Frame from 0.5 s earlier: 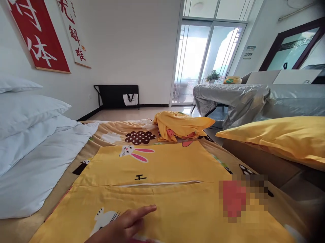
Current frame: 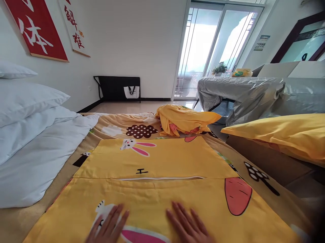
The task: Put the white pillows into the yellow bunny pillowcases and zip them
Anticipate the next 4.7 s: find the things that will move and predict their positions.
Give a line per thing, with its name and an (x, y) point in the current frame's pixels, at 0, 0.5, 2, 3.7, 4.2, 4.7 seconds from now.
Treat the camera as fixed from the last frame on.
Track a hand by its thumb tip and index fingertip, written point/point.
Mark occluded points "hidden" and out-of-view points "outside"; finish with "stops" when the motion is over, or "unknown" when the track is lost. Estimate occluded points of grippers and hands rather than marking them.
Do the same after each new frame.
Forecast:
yellow bunny pillowcase: (157, 189) (156, 195) (166, 173) (144, 166) stops
white pillow: (14, 70) (14, 70) (14, 70) hidden hidden (72, 134)
right hand: (177, 238)/(171, 209) (216, 212)/(208, 195) (153, 196)/(156, 199) unknown

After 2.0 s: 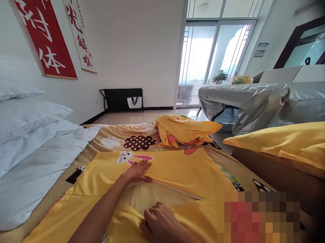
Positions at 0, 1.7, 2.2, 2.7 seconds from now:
yellow bunny pillowcase: (160, 192) (136, 184) stops
white pillow: (17, 89) hidden hidden (68, 148)

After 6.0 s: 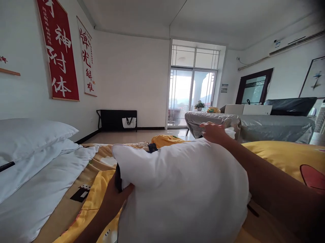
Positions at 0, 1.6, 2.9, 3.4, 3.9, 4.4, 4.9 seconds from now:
white pillow: (185, 192) (195, 190) (198, 183) (196, 187) (196, 187) (187, 183) (184, 185)
left hand: (136, 182)/(130, 171) (138, 153)/(136, 157) (134, 173)/(137, 177) (122, 152)/(131, 156) (149, 233)/(142, 180) (142, 180)/(144, 184) (128, 195)/(130, 195)
right hand: (191, 129)/(190, 128) (143, 153)/(135, 146) (136, 203)/(135, 186) (133, 162)/(138, 159) (148, 132)/(152, 132) (151, 167)/(149, 168) (153, 188)/(147, 185)

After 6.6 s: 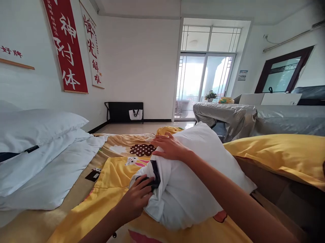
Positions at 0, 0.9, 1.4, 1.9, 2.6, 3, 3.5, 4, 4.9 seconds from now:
yellow bunny pillowcase: (150, 226) (150, 226) (150, 226) (150, 226) (146, 207) (141, 212) (129, 201) (116, 190) (126, 184)
white pillow: (193, 172) (198, 160) (204, 148) (205, 171) (203, 175) (202, 172) (191, 175) (188, 172) (185, 169)
left hand: (145, 196)/(153, 199) (149, 157)/(153, 154) (149, 141)/(146, 137) (132, 146)/(132, 140) (139, 218)/(135, 222) (137, 182)/(140, 179) (138, 172)/(140, 173) (136, 163)/(132, 167) (135, 163)/(138, 163)
right hand: (153, 154)/(153, 149) (185, 175)/(185, 147) (197, 148)/(188, 133) (185, 153)/(182, 152) (175, 176)/(170, 172) (176, 172)/(170, 169) (177, 173)/(174, 177) unknown

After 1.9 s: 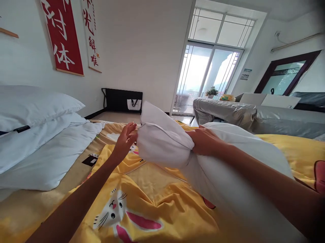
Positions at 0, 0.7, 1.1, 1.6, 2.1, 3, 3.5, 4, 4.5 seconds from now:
yellow bunny pillowcase: (150, 199) (148, 192) (140, 196) (128, 186) (117, 175) (128, 170) (142, 183) (145, 198) (137, 203)
white pillow: (208, 162) (202, 165) (202, 163) (192, 165) (189, 162) (185, 159) (194, 164) (197, 165) (204, 170)
left hand: (136, 132)/(136, 127) (138, 201)/(133, 204) (136, 168)/(139, 165) (136, 159)/(138, 160) (136, 151)/(132, 154) (136, 150)/(138, 151) (132, 173)/(139, 171) (130, 205)/(132, 205) (151, 184)/(145, 192)
right hand: (190, 144)/(186, 143) (174, 165)/(169, 161) (176, 161)/(170, 158) (178, 163)/(174, 166) unknown

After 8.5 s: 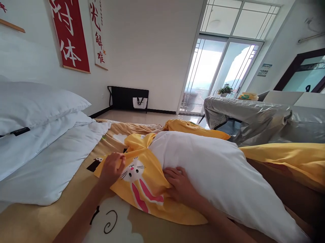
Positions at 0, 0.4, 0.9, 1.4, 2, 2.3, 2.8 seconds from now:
yellow bunny pillowcase: (147, 182) (150, 177) (156, 177) (157, 177) (147, 180) (145, 180) (150, 173)
left hand: (125, 163)/(127, 160) (141, 179)/(144, 172) (138, 172)/(143, 171) (133, 176)/(134, 170) (124, 166)/(120, 175) (124, 165)/(122, 160) (126, 172)/(130, 169)
right hand: (168, 187)/(161, 179) (167, 184)/(165, 182) (176, 179)/(179, 179) (186, 176)/(192, 179) (158, 158)/(157, 162) (146, 158)/(142, 160) (133, 170)/(134, 172)

